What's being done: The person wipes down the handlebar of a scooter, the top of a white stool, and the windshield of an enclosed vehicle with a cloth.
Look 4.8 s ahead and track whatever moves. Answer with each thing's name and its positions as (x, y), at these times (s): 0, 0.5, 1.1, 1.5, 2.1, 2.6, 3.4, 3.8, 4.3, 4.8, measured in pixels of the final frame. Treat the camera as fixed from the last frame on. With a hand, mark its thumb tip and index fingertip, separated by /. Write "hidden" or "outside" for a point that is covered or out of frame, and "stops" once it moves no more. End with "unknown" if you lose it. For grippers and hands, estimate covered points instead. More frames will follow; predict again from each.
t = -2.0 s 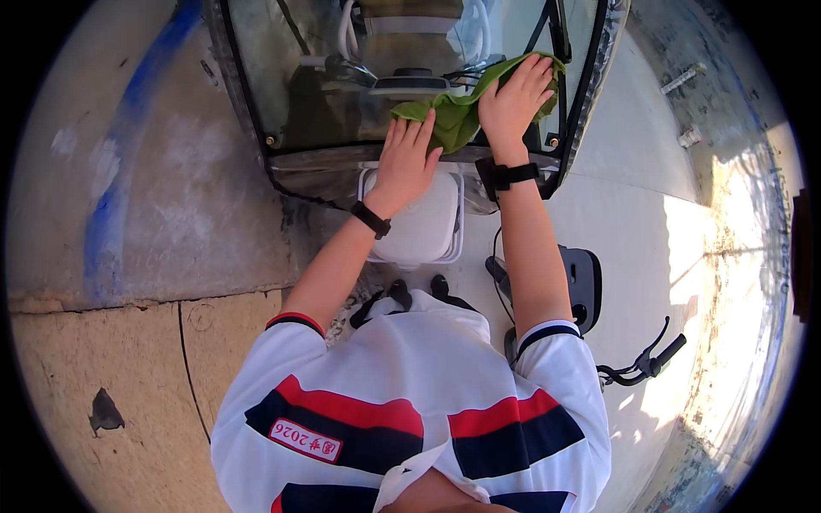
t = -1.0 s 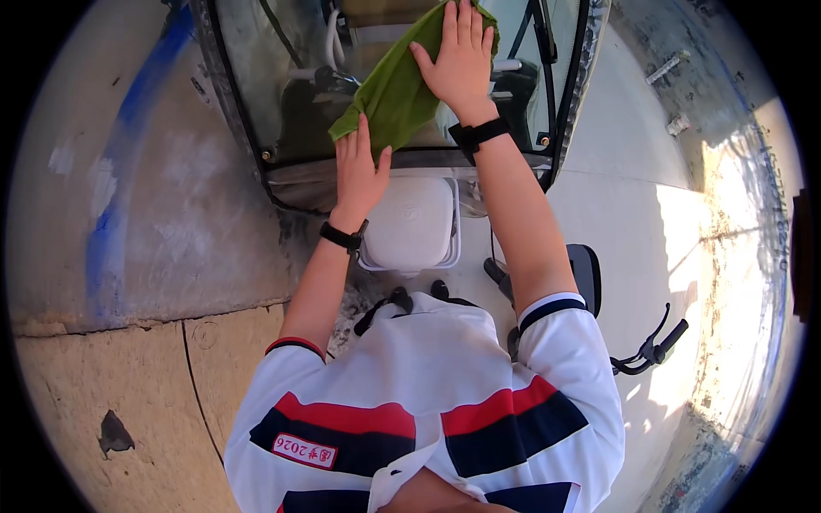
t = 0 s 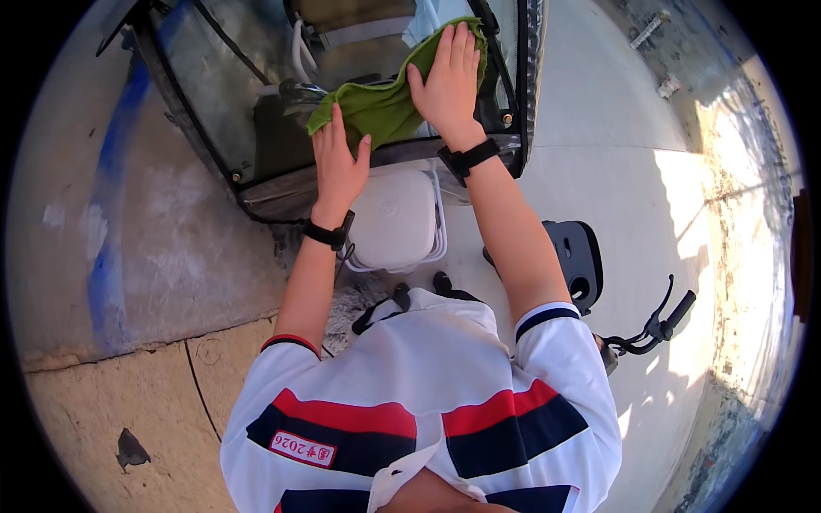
green cleaning cloth: (395, 100) (367, 94) (411, 94) (373, 61) (299, 61) (258, 100) (262, 120) (325, 55) (385, 60) (342, 59)
left hand: (367, 138)/(335, 103) (327, 119)/(285, 93) (408, 83)/(398, 42) (345, 40)/(306, 11) (278, 80)/(221, 74) (269, 124)/(224, 115) (307, 156)/(274, 139) (338, 134)/(307, 107) (357, 129)/(347, 110) (303, 119)/(297, 118)
right hand: (410, 67)/(451, 27) (390, 65)/(431, 25) (424, 103)/(462, 67) (399, 46)/(441, 6) unknown

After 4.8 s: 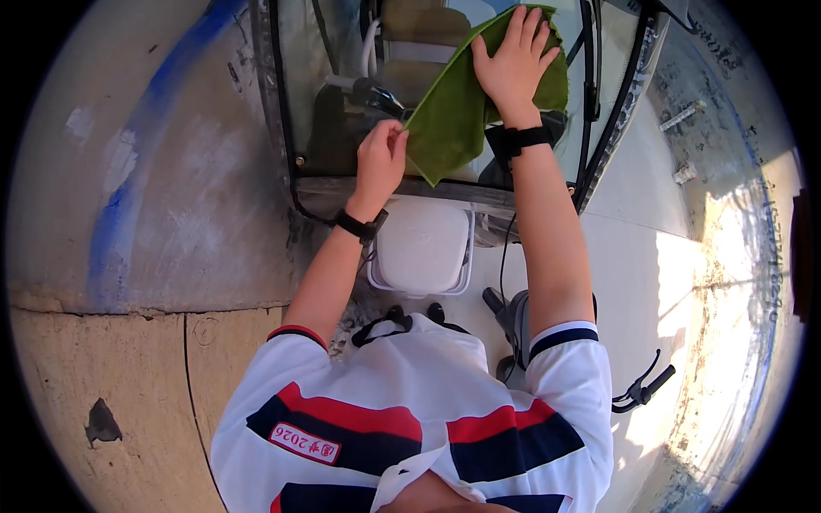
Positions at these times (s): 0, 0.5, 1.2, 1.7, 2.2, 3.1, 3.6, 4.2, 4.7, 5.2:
green cleaning cloth: (468, 92) (352, 93) (328, 141) (321, 178) (346, 135) (461, 149) (421, 150) (502, 176) (444, 172) (467, 174)
left hand: (405, 131)/(399, 128) (332, 160)/(325, 161) (303, 186)/(299, 189) (288, 207)/(287, 210) (311, 194)/(307, 193) (398, 173)/(387, 158) (382, 172)/(378, 156) (426, 186)/(429, 175) (363, 186)/(361, 175) (431, 165)/(404, 131)
right hand: (478, 37)/(522, 7) (309, 52)/(318, 5) (304, 134)/(285, 106) (313, 182)/(293, 156) (351, 114)/(345, 78) (477, 128)/(518, 104) (403, 152)/(402, 116) (515, 156)/(554, 143) (431, 169)/(433, 135) (494, 173)/(530, 151)

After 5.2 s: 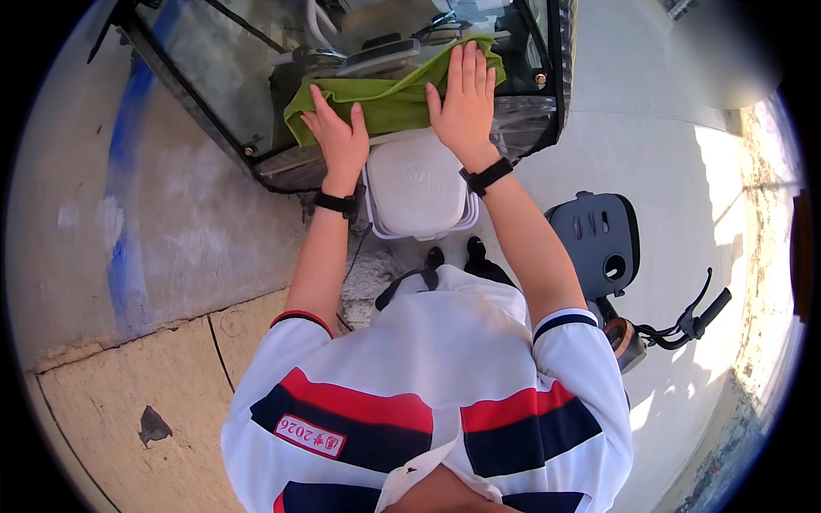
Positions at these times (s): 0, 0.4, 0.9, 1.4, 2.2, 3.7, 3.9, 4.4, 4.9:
green cleaning cloth: (395, 100) (459, 81) (413, 80) (307, 122) (427, 94) (527, 127) (508, 119) (440, 123) (476, 119)
left hand: (357, 106)/(312, 86) (461, 91)/(448, 44) (386, 116)/(350, 82) (302, 173)/(275, 154) (381, 137)/(364, 105) (484, 154)/(494, 122) (447, 153)/(451, 119) (392, 148)/(386, 115) (420, 144)/(420, 110)
right hand: (429, 87)/(458, 48) (477, 91)/(502, 55) (415, 48)/(439, 2) (294, 110)/(270, 76) (462, 78)/(482, 43) (572, 125)/(582, 115) (551, 115)/(556, 103) (489, 117)/(484, 102) (535, 121)/(532, 95)

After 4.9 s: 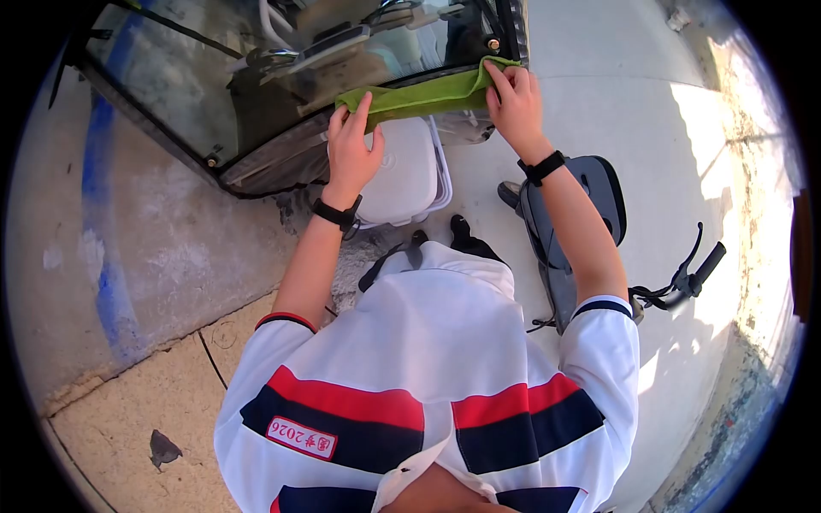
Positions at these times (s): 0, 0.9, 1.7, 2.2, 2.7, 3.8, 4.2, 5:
green cleaning cloth: (430, 95) (351, 122) (377, 123) (292, 155) (290, 159) (361, 125) (401, 117) (425, 110)
left hand: (376, 129)/(370, 94) (296, 162)/(272, 137) (341, 153)/(324, 115) (270, 186)/(233, 172) (270, 176)/(242, 158) (340, 132)/(335, 103) (365, 122)/(364, 91) (377, 120)/(375, 90)
right hand: (493, 88)/(487, 62) (432, 115)/(417, 83) (433, 111)/(420, 80) (349, 144)/(318, 120) (336, 148)/(304, 129) (395, 117)/(373, 94) (443, 100)/(427, 77) (464, 94)/(461, 62)

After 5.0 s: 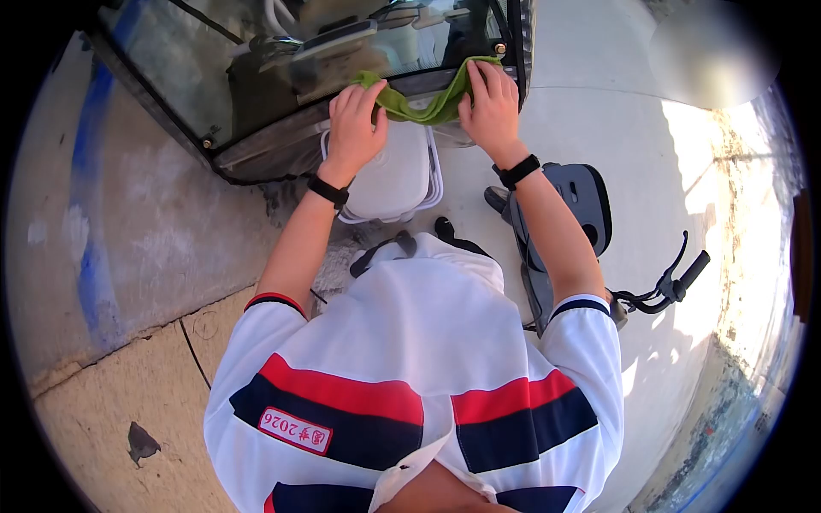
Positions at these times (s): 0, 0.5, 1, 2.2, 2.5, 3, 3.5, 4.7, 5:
green cleaning cloth: (430, 105) (362, 121) (302, 140) (251, 167) (257, 158) (291, 137) (347, 115) (457, 100) (474, 97)
left hand: (381, 111)/(383, 82) (330, 125)/(327, 99) (280, 144)/(271, 122) (237, 172)/(223, 155) (245, 162)/(233, 144) (283, 145)/(276, 123) (337, 122)/(338, 97) (426, 99)/(435, 74) (443, 97)/(454, 73)
right hand: (469, 94)/(469, 62) (397, 102)/(379, 75) (324, 124)/(304, 102) (266, 147)/(248, 137) (273, 142)/(258, 133) (309, 124)/(294, 115) (367, 105)/(356, 90) (492, 83)/(492, 66) (506, 86)/(506, 76)

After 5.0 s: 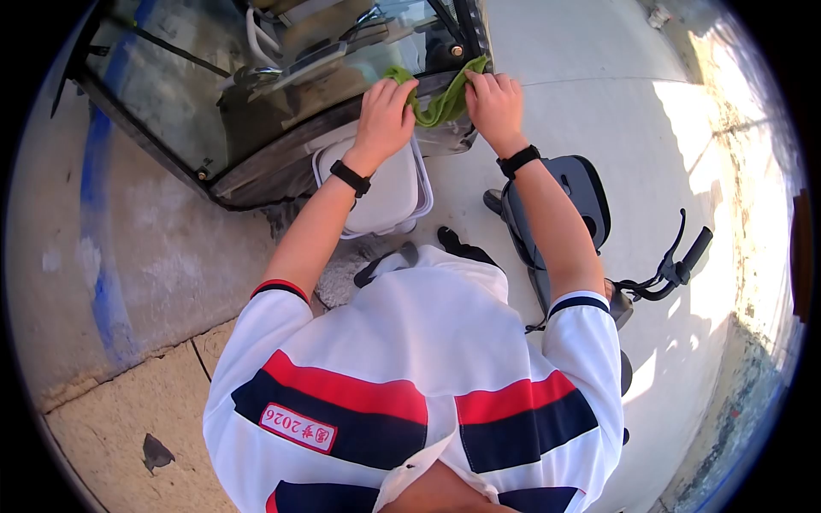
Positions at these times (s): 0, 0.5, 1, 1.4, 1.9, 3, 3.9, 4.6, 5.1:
green cleaning cloth: (439, 103) (477, 98) (441, 70) (443, 58) (454, 75) (458, 113) (447, 80) (448, 97) (450, 86)
left hand: (408, 107)/(414, 83) (455, 111)/(476, 78) (392, 123)/(380, 81) (398, 123)/(397, 86) (415, 119)/(419, 98) (397, 118)/(393, 114) (409, 114)/(409, 99) unknown
right hand: (470, 87)/(468, 77) (502, 88)/(505, 81) (484, 31)/(501, 5) (472, 4)/outside (477, 38)/(491, 15) (517, 100)/(520, 93) (475, 35)/(490, 15) (479, 70)/(495, 47) (473, 44)/(484, 22)

